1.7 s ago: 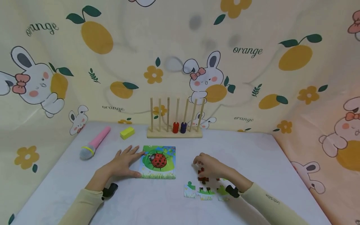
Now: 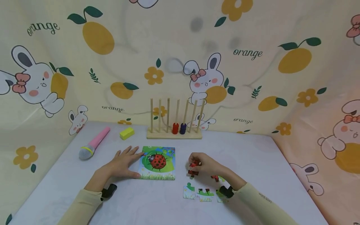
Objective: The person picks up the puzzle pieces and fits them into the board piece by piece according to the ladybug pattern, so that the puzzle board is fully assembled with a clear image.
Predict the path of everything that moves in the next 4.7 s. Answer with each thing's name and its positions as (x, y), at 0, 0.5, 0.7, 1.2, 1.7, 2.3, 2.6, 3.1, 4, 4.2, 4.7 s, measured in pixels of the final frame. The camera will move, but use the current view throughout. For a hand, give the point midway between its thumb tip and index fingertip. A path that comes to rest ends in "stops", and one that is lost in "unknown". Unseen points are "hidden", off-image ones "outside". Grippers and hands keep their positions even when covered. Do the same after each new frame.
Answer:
red spotted puzzle piece: (194, 169) (165, 160) (161, 160) (158, 161) stops
right hand: (193, 167) (165, 159) (161, 159) (158, 162) (158, 163) (158, 163) (158, 163) (158, 163) (160, 173) stops

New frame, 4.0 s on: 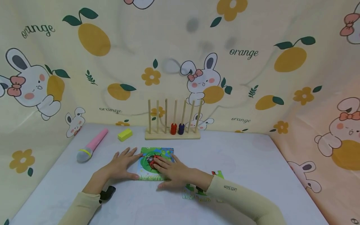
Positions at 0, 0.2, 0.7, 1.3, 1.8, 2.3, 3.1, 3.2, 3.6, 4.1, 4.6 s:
right hand: (158, 174) (159, 175) (158, 175) (159, 172) (194, 167) (219, 173) (221, 173) (221, 173) (220, 174) stops

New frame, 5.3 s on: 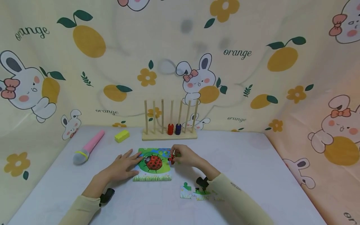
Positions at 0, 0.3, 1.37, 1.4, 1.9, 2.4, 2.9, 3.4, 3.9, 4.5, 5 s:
red and green puzzle piece: (174, 158) (165, 158) (163, 160) stops
right hand: (176, 158) (165, 158) (162, 163) stops

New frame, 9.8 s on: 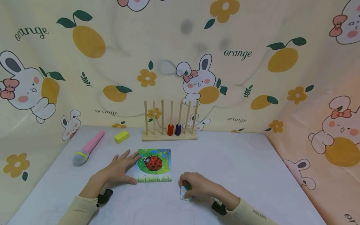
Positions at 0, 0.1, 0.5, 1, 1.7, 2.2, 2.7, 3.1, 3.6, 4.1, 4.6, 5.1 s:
green and white corner puzzle piece: (186, 193) (186, 192) (184, 193) (166, 178) (144, 170) (142, 171) stops
right hand: (185, 192) (185, 192) (183, 191) (167, 177) (145, 167) (143, 169) (143, 170) stops

